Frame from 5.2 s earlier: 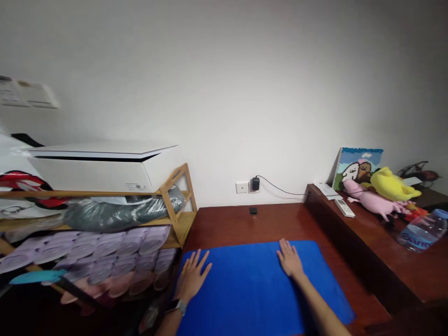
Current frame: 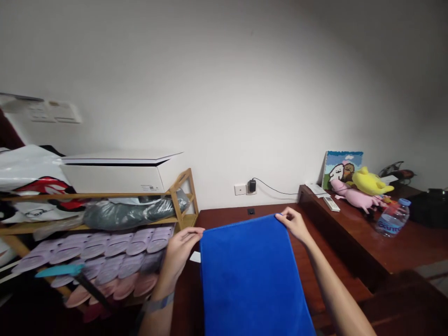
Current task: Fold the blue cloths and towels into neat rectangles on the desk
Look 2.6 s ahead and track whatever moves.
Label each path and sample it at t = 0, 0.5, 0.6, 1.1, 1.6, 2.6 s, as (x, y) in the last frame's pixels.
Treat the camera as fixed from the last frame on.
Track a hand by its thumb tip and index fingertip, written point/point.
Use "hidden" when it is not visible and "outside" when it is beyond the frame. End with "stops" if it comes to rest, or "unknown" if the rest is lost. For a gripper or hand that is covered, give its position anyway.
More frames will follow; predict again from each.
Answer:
blue towel: (251, 278) (244, 280) (245, 279) (243, 284) (246, 284) (241, 286)
left hand: (201, 232)/(201, 232) (232, 255)/(234, 248) (234, 259)/(235, 248) (226, 284)/(225, 277) (230, 273)/(227, 258) (218, 258)/(217, 248)
right hand: (276, 215)/(282, 221) (254, 259)/(256, 251) (252, 271)/(257, 259) (256, 257)/(256, 245) (263, 253)/(263, 242) (262, 250)/(264, 240)

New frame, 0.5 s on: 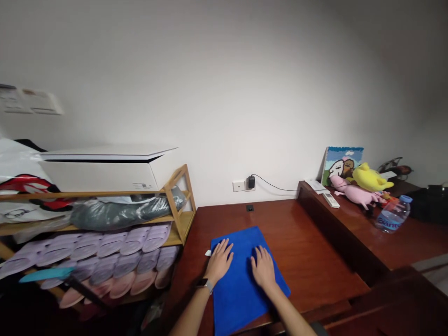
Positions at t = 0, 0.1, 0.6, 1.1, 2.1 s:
left hand: (231, 253)/(233, 246) (233, 257)/(234, 246) (225, 282)/(224, 275) (229, 271)/(225, 256) (216, 255)/(215, 246)
right hand: (253, 257)/(255, 248) (251, 269)/(256, 256) (255, 255)/(255, 242) (262, 250)/(263, 239) (261, 248)/(263, 236)

